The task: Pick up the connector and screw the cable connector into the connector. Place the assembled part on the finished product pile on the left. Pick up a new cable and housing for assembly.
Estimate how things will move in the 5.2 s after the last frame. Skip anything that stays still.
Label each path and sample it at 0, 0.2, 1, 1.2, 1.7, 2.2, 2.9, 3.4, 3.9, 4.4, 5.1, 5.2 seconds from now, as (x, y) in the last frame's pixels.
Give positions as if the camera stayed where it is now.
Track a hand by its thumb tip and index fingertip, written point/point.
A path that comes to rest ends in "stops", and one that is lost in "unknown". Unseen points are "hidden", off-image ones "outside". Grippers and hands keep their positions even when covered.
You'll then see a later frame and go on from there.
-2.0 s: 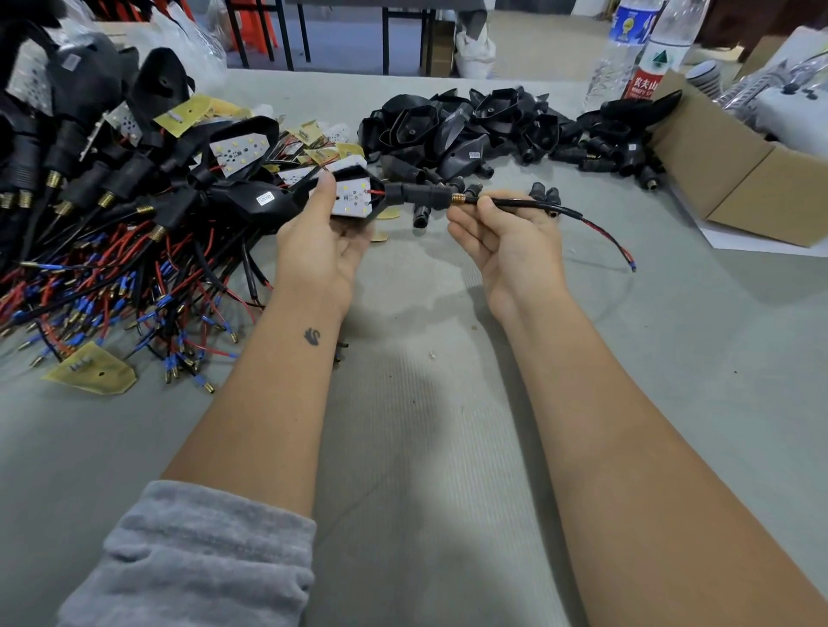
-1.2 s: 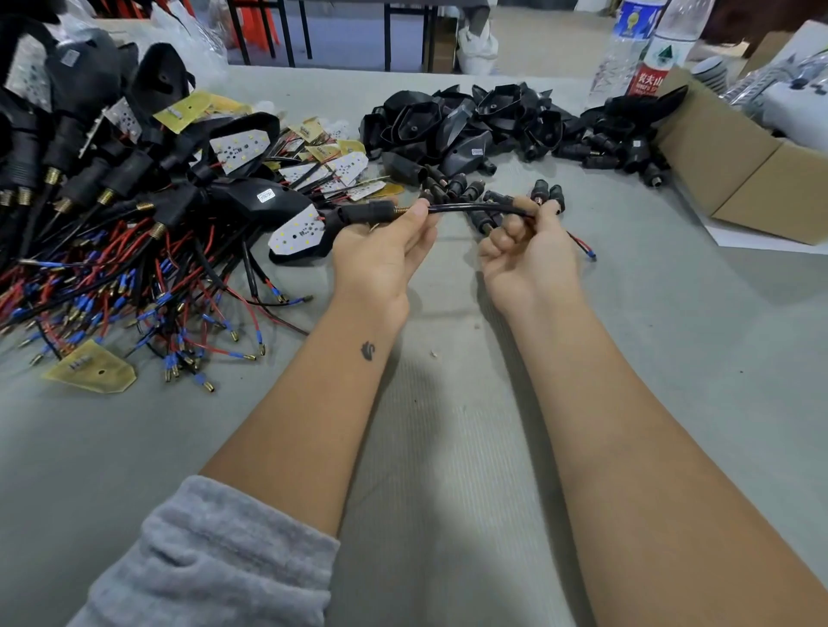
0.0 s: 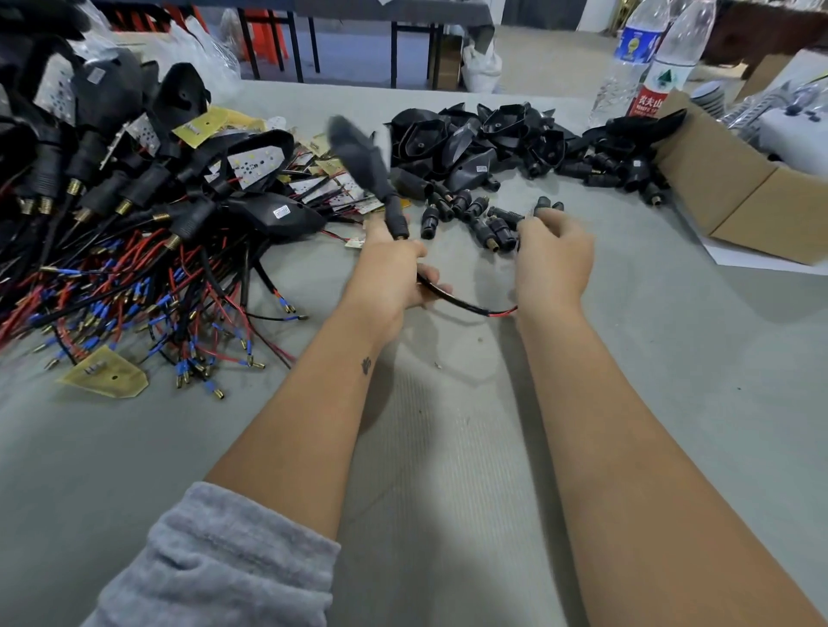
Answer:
assembled black turn signal with connector and cable: (365, 163) (394, 174) (502, 204) (510, 200) (523, 208) (421, 147) (176, 123) (207, 143) stops
LED board with red and black cable: hidden hidden hidden hidden hidden hidden hidden hidden hidden (460, 217) (575, 206) (571, 205)
left hand: (412, 252)/(409, 223) (421, 238)/(424, 225) (460, 243)/(476, 259) (455, 249)/(444, 260) (466, 252)/(463, 262) (314, 223)/(344, 217) (83, 216)/(102, 226) (373, 235)/(394, 213) (400, 243)/(402, 226) (437, 210)/(445, 199) (400, 236)/(403, 249) (407, 229)/(408, 245)
right hand: (524, 228)/(532, 209) (466, 216)/(450, 227) (499, 200)/(508, 195) (507, 202)/(548, 197) (523, 205)/(533, 225) (438, 158)/(438, 164) (272, 163)/(254, 171) (436, 248)/(420, 245) (430, 260)/(415, 232) (425, 233)/(421, 219) (539, 195)/(540, 201) (520, 195)/(518, 198)

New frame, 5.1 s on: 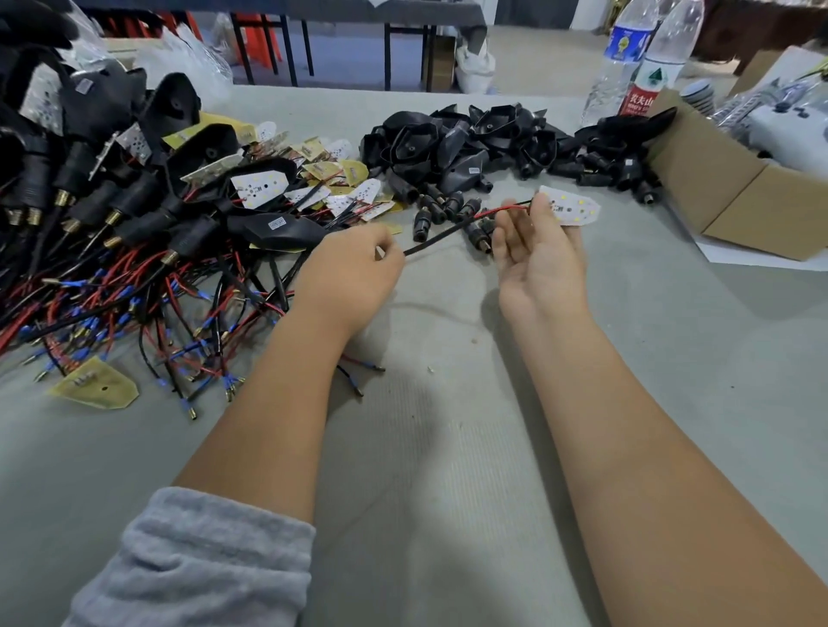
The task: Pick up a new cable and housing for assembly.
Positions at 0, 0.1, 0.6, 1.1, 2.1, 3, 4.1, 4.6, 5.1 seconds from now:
LED board with red and black cable: (565, 207) (561, 207) (584, 214) (672, 254) (586, 231) (583, 276) (609, 277) (591, 269) (422, 202)
black cylindrical connector with brass thread: hidden hidden hidden hidden hidden (428, 259) hidden (369, 233) hidden
left hand: (392, 240)/(395, 253) (398, 233)/(399, 249) (347, 223)/(340, 265) (409, 231)/(418, 259) (378, 221)/(386, 256) (391, 236)/(395, 247) (420, 254)/(411, 270) (432, 239)/(429, 274) (348, 210)/(377, 222)
right hand: (530, 197)/(530, 202) (511, 197)/(509, 200) (491, 217)/(474, 221) (594, 229)/(575, 228) (478, 229)/(477, 205) (452, 234)/(436, 241) (471, 212)/(457, 223) (449, 204)/(447, 246) (402, 134)/(422, 106)

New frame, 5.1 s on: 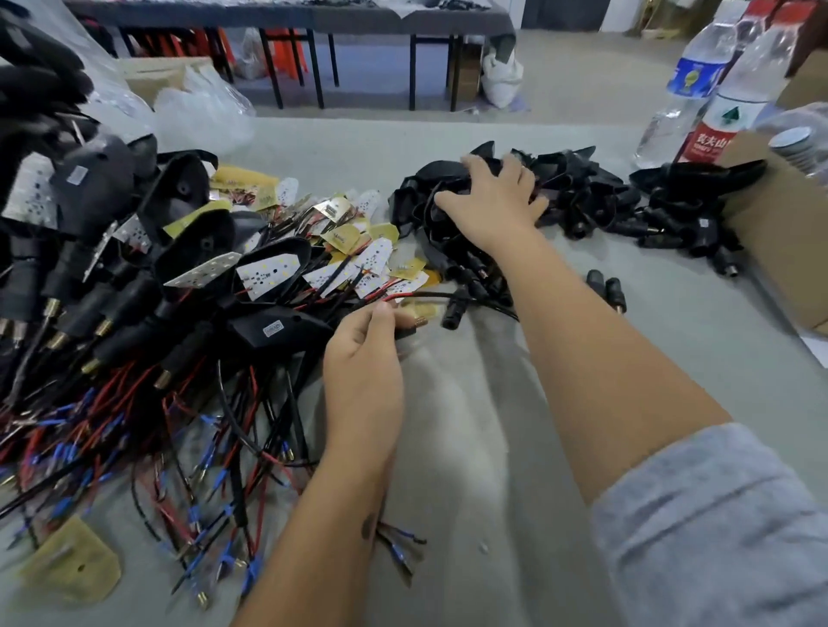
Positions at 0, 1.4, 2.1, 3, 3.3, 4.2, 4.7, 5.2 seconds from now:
LED board with red and black cable: (466, 299) (619, 423) (459, 315) (747, 395) (718, 419) (725, 421) (723, 414) (728, 420)
black plastic lamp housing: hidden (487, 330) (476, 387) (456, 364) (470, 370) (457, 338) (459, 333) (476, 340)
bunch of black plastic housings: (476, 213) (598, 389) stops
left hand: (378, 307)/(411, 321) (437, 313)/(473, 314) (450, 379)/(507, 383) (426, 363)/(472, 350) (445, 364)/(501, 357) (458, 343)/(453, 303) (480, 360)/(414, 285) (438, 311)/(453, 328)
right hand: (439, 197)/(461, 162) (445, 338)/(492, 281) (524, 302)/(483, 307) (582, 323)/(574, 303) (508, 341)/(487, 313) (510, 329)/(501, 324) (504, 329)/(487, 306) (517, 321)/(511, 323)

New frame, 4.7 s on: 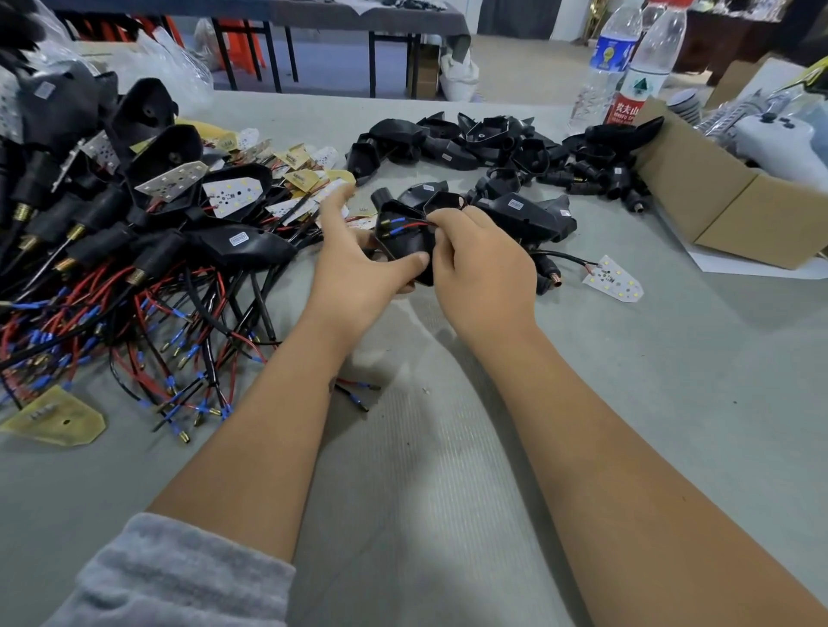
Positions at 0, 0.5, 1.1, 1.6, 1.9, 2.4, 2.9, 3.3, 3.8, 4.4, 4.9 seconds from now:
LED board with red and black cable: (612, 279) (613, 279) (612, 279) (613, 279) (612, 279) (613, 278) (613, 279) (618, 281) (598, 263) (548, 233) (549, 230)
black plastic lamp housing: (406, 233) (420, 237) (407, 215) (422, 213) (425, 208) (424, 217) (431, 219) (423, 226) (404, 224) (421, 227) (425, 223)
left hand: (424, 256)/(365, 191) (387, 211)/(400, 225) (368, 212)/(372, 209) (386, 232)/(400, 200) (391, 223)/(401, 188) (396, 216)/(408, 196) (404, 224)/(414, 209) (388, 217)/(415, 202) (360, 209)/(383, 206) (334, 204)/(365, 214) (362, 213)/(388, 212)
right hand: (443, 227)/(430, 214) (453, 217)/(449, 222) (433, 232)/(428, 235) (441, 232)/(426, 231) (435, 240)/(422, 237) (452, 228)/(436, 222) (439, 233)/(425, 231) (431, 257)/(408, 240) (421, 237)/(413, 239) (447, 235)/(431, 222) (453, 245)/(444, 231)

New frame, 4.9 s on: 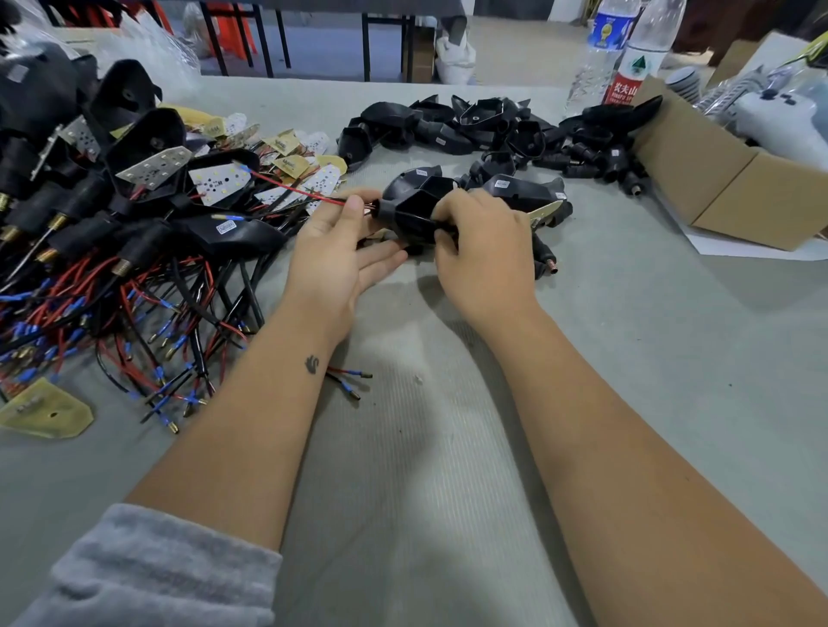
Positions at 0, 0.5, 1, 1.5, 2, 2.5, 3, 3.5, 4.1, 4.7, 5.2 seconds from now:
LED board with red and black cable: (543, 213) (443, 206) (426, 216) (432, 219) (435, 208) (425, 215) (421, 214) (406, 221) (422, 272) (441, 296) (480, 306)
black plastic lamp housing: (417, 208) (393, 219) (406, 224) (364, 201) (386, 206) (412, 216) (415, 216) (407, 226) (416, 272) (438, 294) (479, 304)
left hand: (352, 198)/(378, 197) (312, 205)/(338, 203) (358, 197)/(387, 193) (291, 195)/(321, 183) (331, 188)/(364, 185) (369, 195)/(403, 194) (364, 181)/(398, 185) (406, 231)/(389, 193) (413, 271)/(420, 228) (440, 290)/(444, 227) (288, 183)/(328, 180)
right hand: (446, 230)/(437, 216) (492, 225)/(463, 206) (446, 218)/(438, 206) (447, 217)/(442, 208) (450, 206)/(440, 215) (438, 209)/(426, 212) (423, 213)/(422, 216) (414, 222)/(430, 240) (434, 200)/(418, 235) (408, 224)/(406, 239) (433, 242)/(436, 268)

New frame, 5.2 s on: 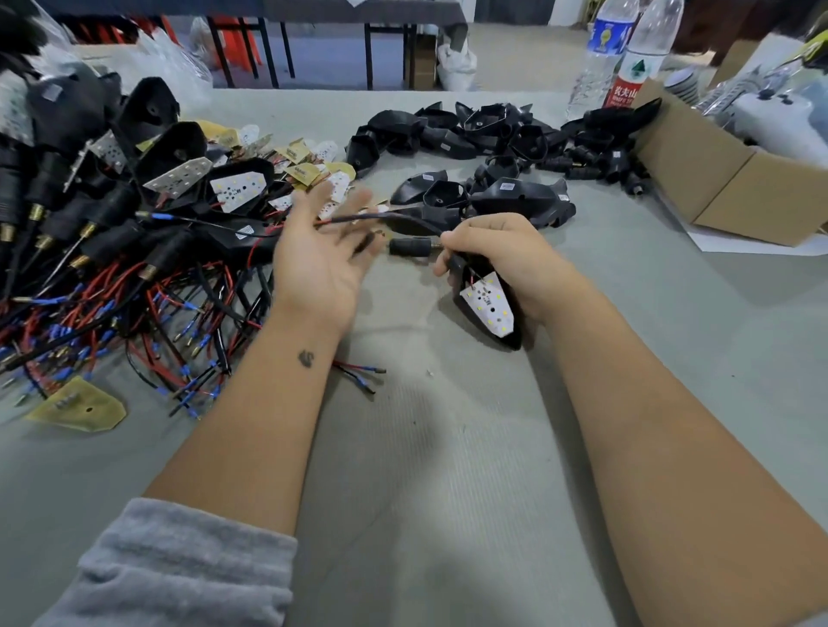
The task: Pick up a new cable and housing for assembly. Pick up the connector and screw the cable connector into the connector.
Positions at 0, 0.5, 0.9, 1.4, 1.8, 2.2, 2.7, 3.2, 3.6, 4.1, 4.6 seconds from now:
LED board with red and black cable: (488, 304) (514, 307) (499, 342) (473, 351) (473, 349) (464, 350) (477, 353) (476, 357) stops
black plastic lamp housing: (486, 301) (513, 312) (490, 331) (447, 346) (445, 344) (443, 345) (446, 349) (445, 354) stops
black cylindrical connector with brass thread: (411, 246) (411, 246) (411, 246) (411, 246) (411, 246) (411, 246) (411, 246) (430, 225) (447, 207) (458, 209) (456, 215)
left hand: (303, 189)/(341, 186) (284, 209)/(338, 206) (342, 212)/(366, 222) (396, 229)/(422, 244) (388, 229)/(398, 206) (390, 251)/(405, 226) (383, 220)/(381, 230) (401, 237)/(388, 234) (379, 224)/(385, 221) (400, 229)/(403, 234) (390, 229)/(393, 237)
right hand: (441, 242)/(445, 267) (440, 266)/(453, 289) (431, 237)/(412, 252) (421, 218)/(408, 221) (435, 229)/(426, 231) (417, 244)/(413, 232) (448, 246)/(431, 212) (427, 243)/(439, 236) (456, 195)/(445, 203) (464, 192)/(451, 201) (456, 198)/(450, 201)

